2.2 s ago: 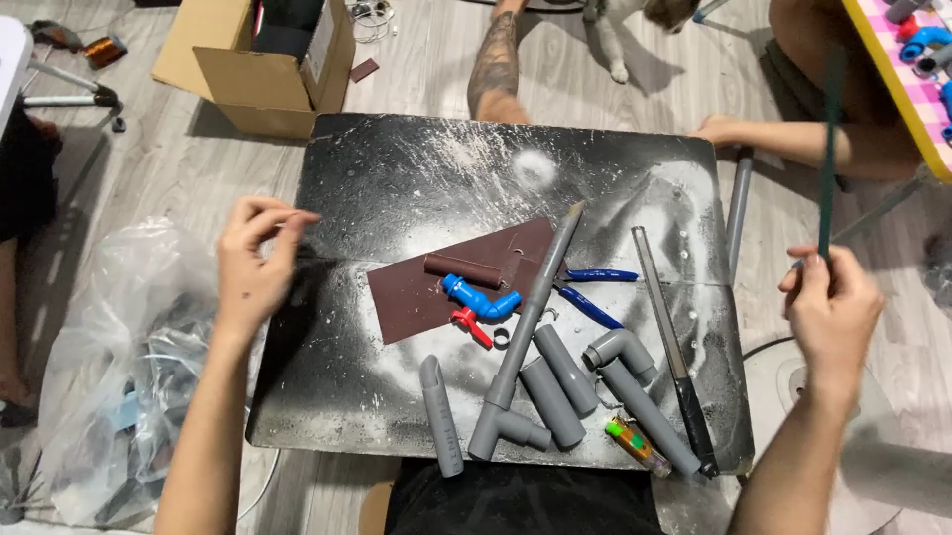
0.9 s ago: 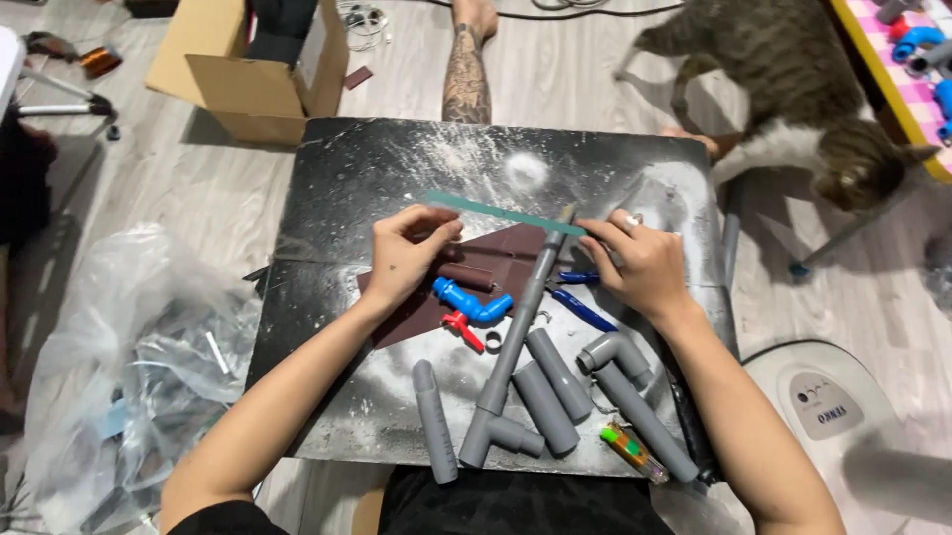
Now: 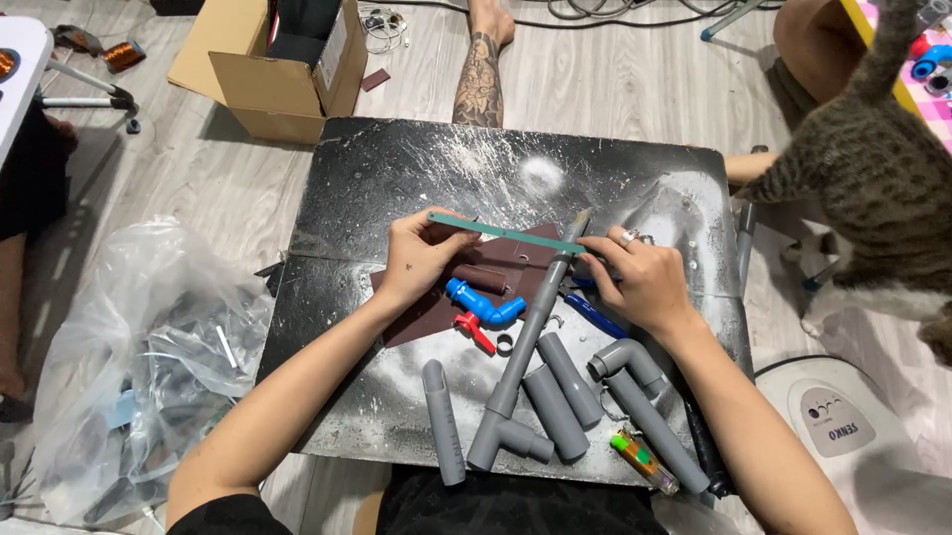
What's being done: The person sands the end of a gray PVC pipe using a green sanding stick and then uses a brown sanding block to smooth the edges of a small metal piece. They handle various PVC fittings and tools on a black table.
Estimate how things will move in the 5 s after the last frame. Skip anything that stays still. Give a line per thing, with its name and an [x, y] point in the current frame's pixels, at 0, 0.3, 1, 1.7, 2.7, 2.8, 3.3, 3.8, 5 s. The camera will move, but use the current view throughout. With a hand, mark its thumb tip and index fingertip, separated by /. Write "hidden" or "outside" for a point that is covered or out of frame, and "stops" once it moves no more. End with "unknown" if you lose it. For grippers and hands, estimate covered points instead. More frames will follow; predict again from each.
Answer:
small thin metal pin: [474, 223] [472, 218] [470, 223] [470, 216] [465, 212] [468, 212] [460, 217] stops
left hand: [478, 235]/[471, 224] [478, 231]/[470, 223] [465, 236]/[468, 220] [462, 229]/[468, 220] [461, 222]/[467, 212] [461, 223]/[465, 212] [457, 223]/[458, 219] [458, 220]/[440, 213] [454, 220]/[442, 214]

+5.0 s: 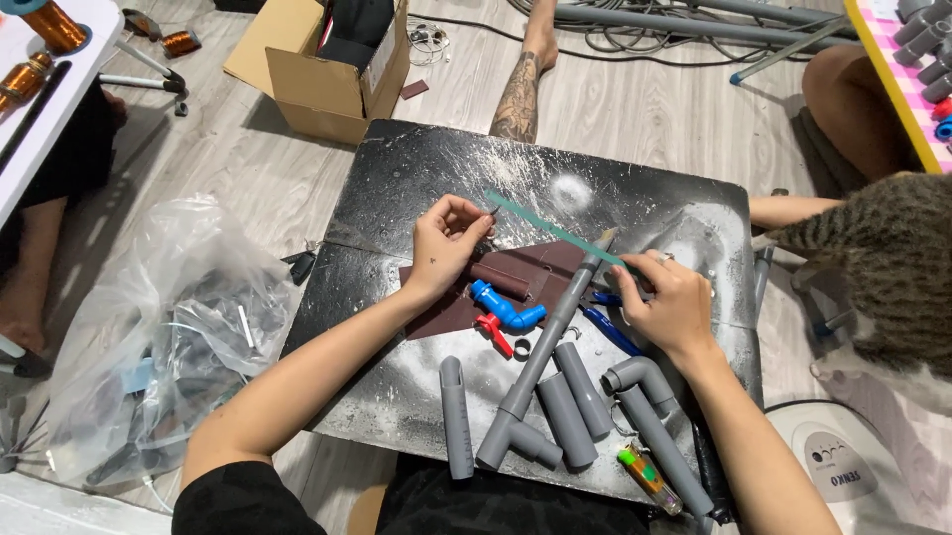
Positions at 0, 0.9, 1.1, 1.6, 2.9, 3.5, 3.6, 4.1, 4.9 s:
left hand: [488, 219]/[477, 213] [484, 228]/[473, 191] [489, 223]/[475, 191] [488, 223]/[473, 194] [485, 222]/[480, 196] [486, 221]/[472, 187] stops
right hand: [618, 266]/[622, 264] [609, 274]/[612, 271] [614, 271]/[618, 269] [611, 272]/[616, 270] [616, 260]/[615, 255] [610, 266]/[603, 259] [610, 266]/[603, 259] [609, 263]/[607, 254] [627, 263]/[624, 255]

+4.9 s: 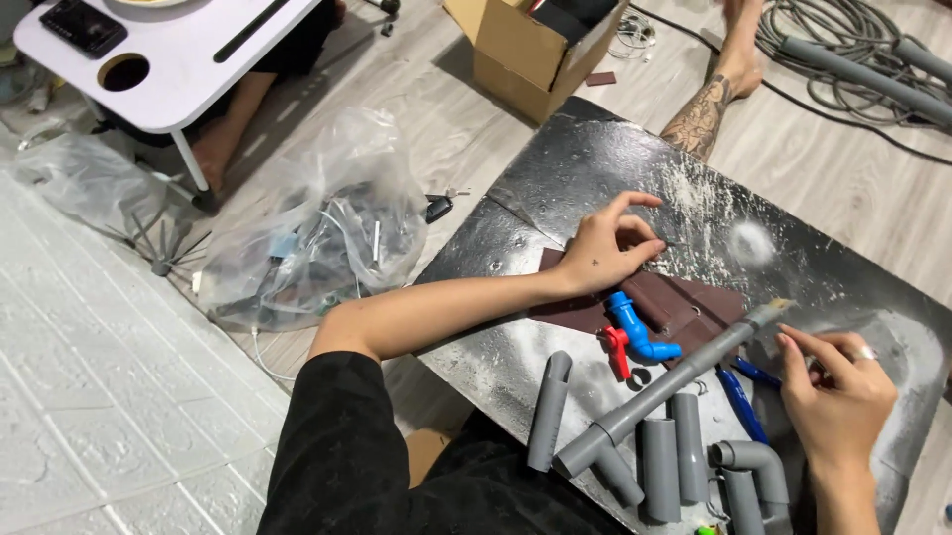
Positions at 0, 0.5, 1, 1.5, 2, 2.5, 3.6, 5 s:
left hand: [657, 247]/[658, 202] [651, 248]/[656, 200] [658, 247]/[659, 205] [659, 248]/[667, 239] [663, 252]/[655, 253] [659, 244]/[668, 235] [652, 241]/[669, 227] [666, 255]/[663, 252]
right hand: [792, 341]/[794, 332] [791, 341]/[794, 328] [787, 343]/[785, 326] [793, 340]/[795, 325] [788, 343]/[796, 323] [791, 335]/[794, 322] [773, 338]/[776, 321] [786, 337]/[788, 321]

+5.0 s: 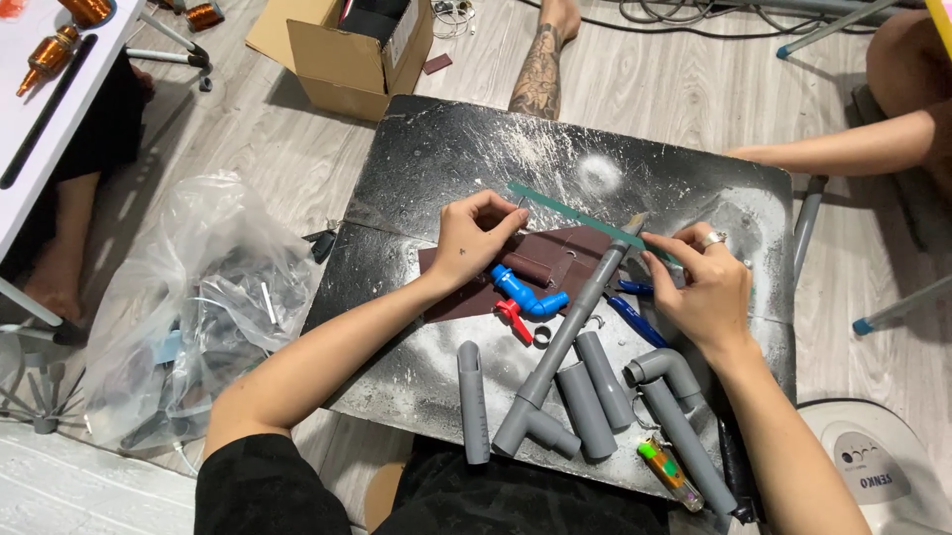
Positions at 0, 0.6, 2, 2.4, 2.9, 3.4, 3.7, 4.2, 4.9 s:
green hacksaw blade: [622, 236] [616, 238] [631, 228] [640, 223] [616, 240] [614, 233] [624, 240] [619, 247] [633, 239]
right hand: [647, 251]/[643, 237] [643, 255]/[638, 242] [658, 238]/[657, 236] [657, 242]/[661, 221] [638, 254]/[630, 241] [654, 243]/[638, 231] [655, 244]/[640, 238] [644, 251]/[639, 248] [641, 243]/[650, 230]

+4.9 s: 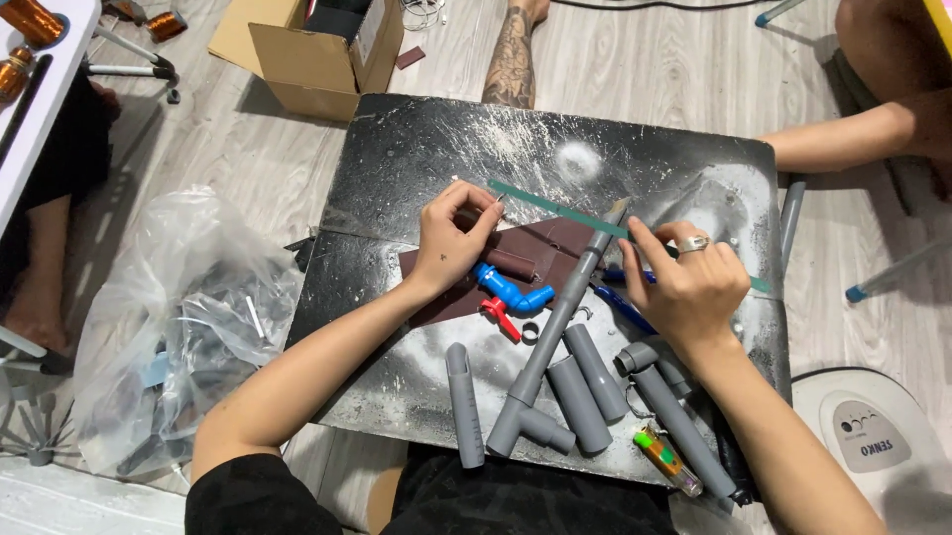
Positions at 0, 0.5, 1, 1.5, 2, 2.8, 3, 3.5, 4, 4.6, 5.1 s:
green hacksaw blade: [622, 232] [611, 240] [615, 237] [622, 223] [614, 228] [644, 219] [626, 226] [611, 235] [603, 241] [596, 243] [596, 245]
small thin metal pin: [503, 198] [502, 199] [507, 197] [508, 197] [511, 194] [510, 200] [512, 193] [509, 205] [481, 183] [494, 197] [496, 200]
left hand: [498, 207]/[493, 218] [502, 204]/[497, 214] [506, 203]/[503, 213] [506, 202]/[501, 211] [510, 199]/[504, 209] [508, 205]/[502, 217] [503, 200]/[500, 212] [498, 209]/[488, 216] [473, 192]/[491, 179] [495, 201]/[501, 206] [492, 204]/[498, 211]
right hand: [630, 235]/[638, 222] [624, 245]/[625, 238] [629, 244]/[627, 237] [641, 231]/[642, 233] [632, 236]/[631, 234] [650, 229]/[654, 226] [639, 236]/[640, 229] [639, 245]/[630, 236] [634, 250]/[624, 244] [616, 255]/[612, 242] [612, 259]/[609, 247]

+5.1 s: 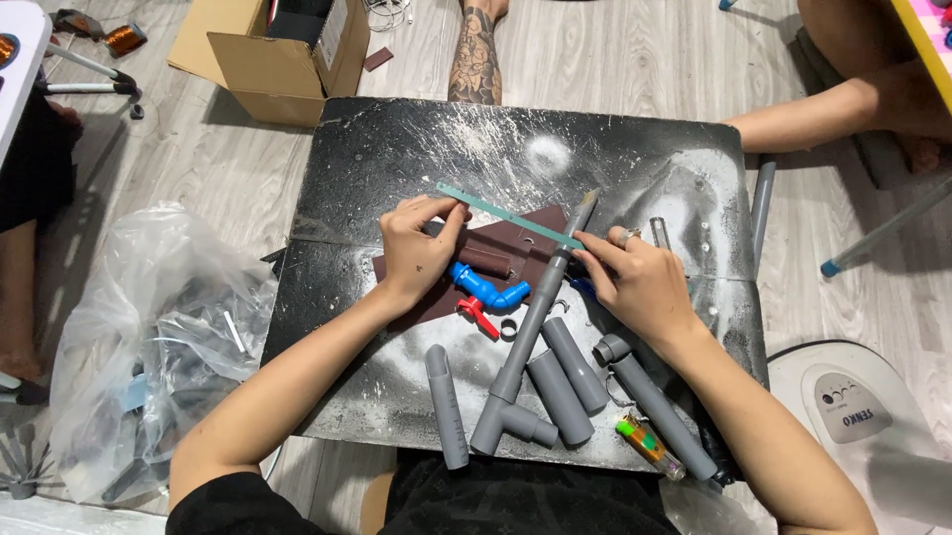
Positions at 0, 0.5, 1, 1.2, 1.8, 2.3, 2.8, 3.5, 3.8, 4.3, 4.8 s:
green hacksaw blade: [565, 239] [557, 240] [558, 236] [551, 236] [563, 239] [563, 237] [560, 239] [556, 250] [548, 248] stops
left hand: [459, 205]/[465, 211] [470, 213]/[474, 219] [455, 206]/[460, 214] [465, 211]/[468, 221] [462, 208]/[465, 216] [465, 208]/[468, 216] [463, 207]/[466, 215] [453, 207]/[453, 219] [448, 210]/[450, 224] [448, 208]/[448, 220] [457, 215]/[455, 229]
right hand: [582, 252]/[579, 240] [576, 252]/[575, 237] [584, 249]/[586, 236] [580, 250]/[579, 237] [586, 249]/[586, 239] [585, 249]/[585, 239] [582, 250]/[583, 239] [586, 262]/[577, 249] [587, 259]/[577, 249] [578, 263]/[570, 257] [576, 269]/[568, 264]

